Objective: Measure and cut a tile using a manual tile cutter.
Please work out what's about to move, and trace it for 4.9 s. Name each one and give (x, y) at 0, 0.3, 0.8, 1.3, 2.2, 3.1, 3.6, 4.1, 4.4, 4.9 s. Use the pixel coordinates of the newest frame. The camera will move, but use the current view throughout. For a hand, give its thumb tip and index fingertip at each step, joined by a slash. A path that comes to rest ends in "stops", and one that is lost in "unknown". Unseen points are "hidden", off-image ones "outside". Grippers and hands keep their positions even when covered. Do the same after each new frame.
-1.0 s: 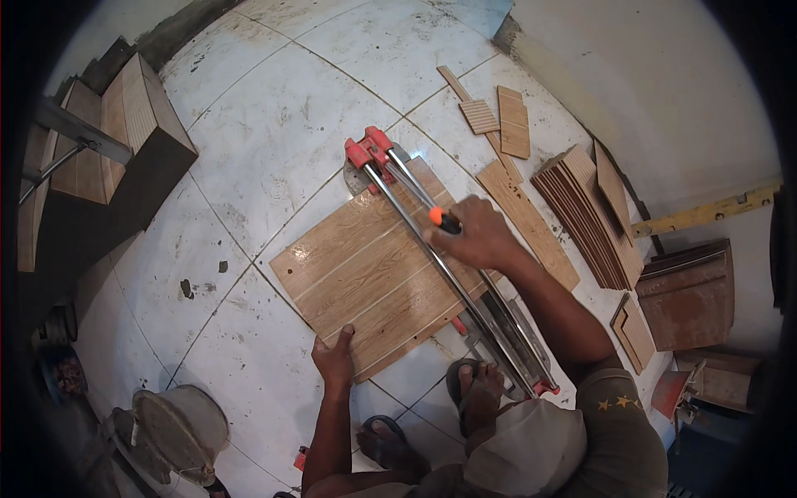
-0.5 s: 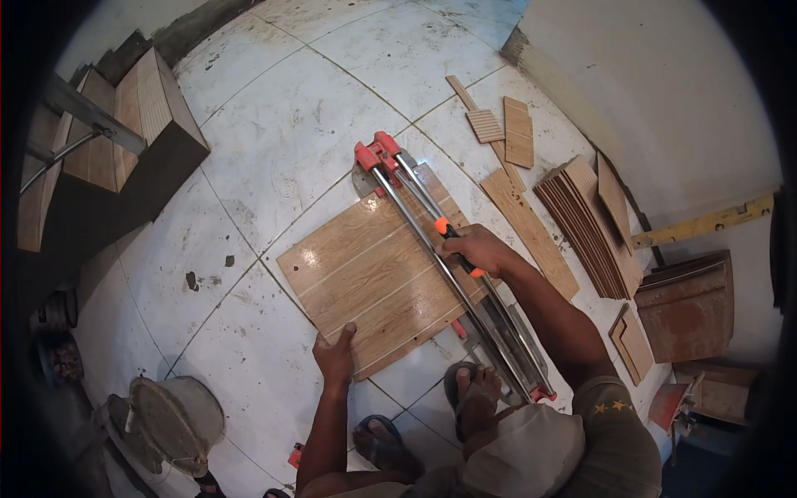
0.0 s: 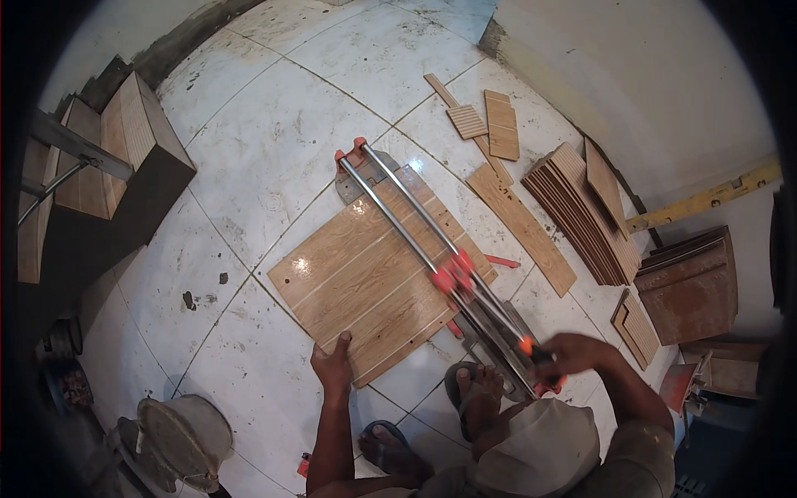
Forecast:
large wood-look tile: (371, 281) (373, 281) (363, 282) (361, 291) (327, 340) (292, 351) (357, 298) (463, 308) (645, 360) outside
wood-look tile offcut strip: (446, 227) (446, 227) (438, 224) (518, 217) (521, 218) (521, 218) (521, 218) (521, 218) (521, 218) hidden
tile cutter sliding handle: (513, 331) (535, 376) (521, 366) (521, 366) (521, 366) (521, 366) (521, 366) (521, 366) (521, 366) hidden
red tape measure: (304, 466) (304, 466) (304, 466) (304, 466) (304, 466) (304, 466) (313, 453) (302, 491) (214, 450) hidden
left hand: (345, 336)/(332, 330) (345, 336)/(332, 330) (341, 339)/(326, 332) (330, 335)/(324, 330) (303, 396)/(311, 386) (285, 417)/(293, 402) (323, 441)/(302, 445) (309, 477)/(306, 479) (273, 429)/(279, 441) unknown
right hand: (528, 374)/(541, 374) (549, 400)/(555, 400) (445, 240)/(458, 237) (537, 218)/(543, 228) (394, 374)/(382, 383) (361, 378)/(348, 359) (421, 341)/(408, 318) (527, 374)/(507, 361) (686, 350)/(662, 342) unknown

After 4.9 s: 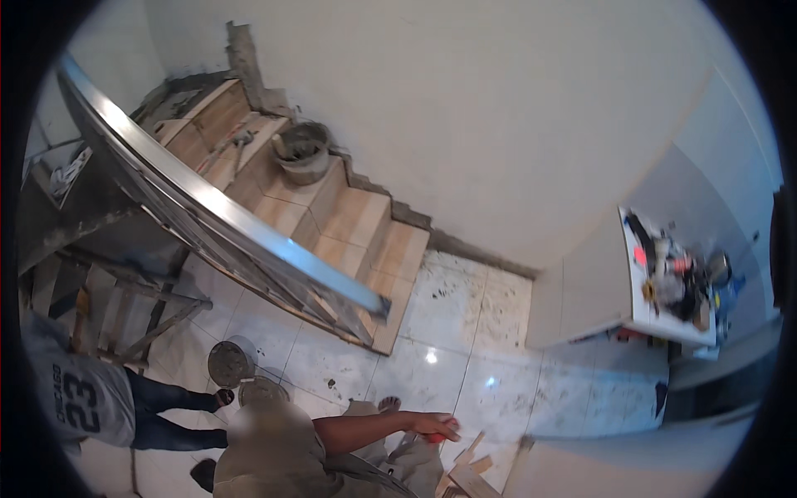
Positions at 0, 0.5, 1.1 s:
large wood-look tile: (442, 451) (501, 310) (425, 219)
red tape measure: (438, 432) (472, 190) (230, 188)
left hand: (464, 438)/(463, 433) (486, 198)/(471, 202) (246, 194)/(226, 207)
right hand: outside (516, 315)/(509, 312) (457, 201)/(453, 207)

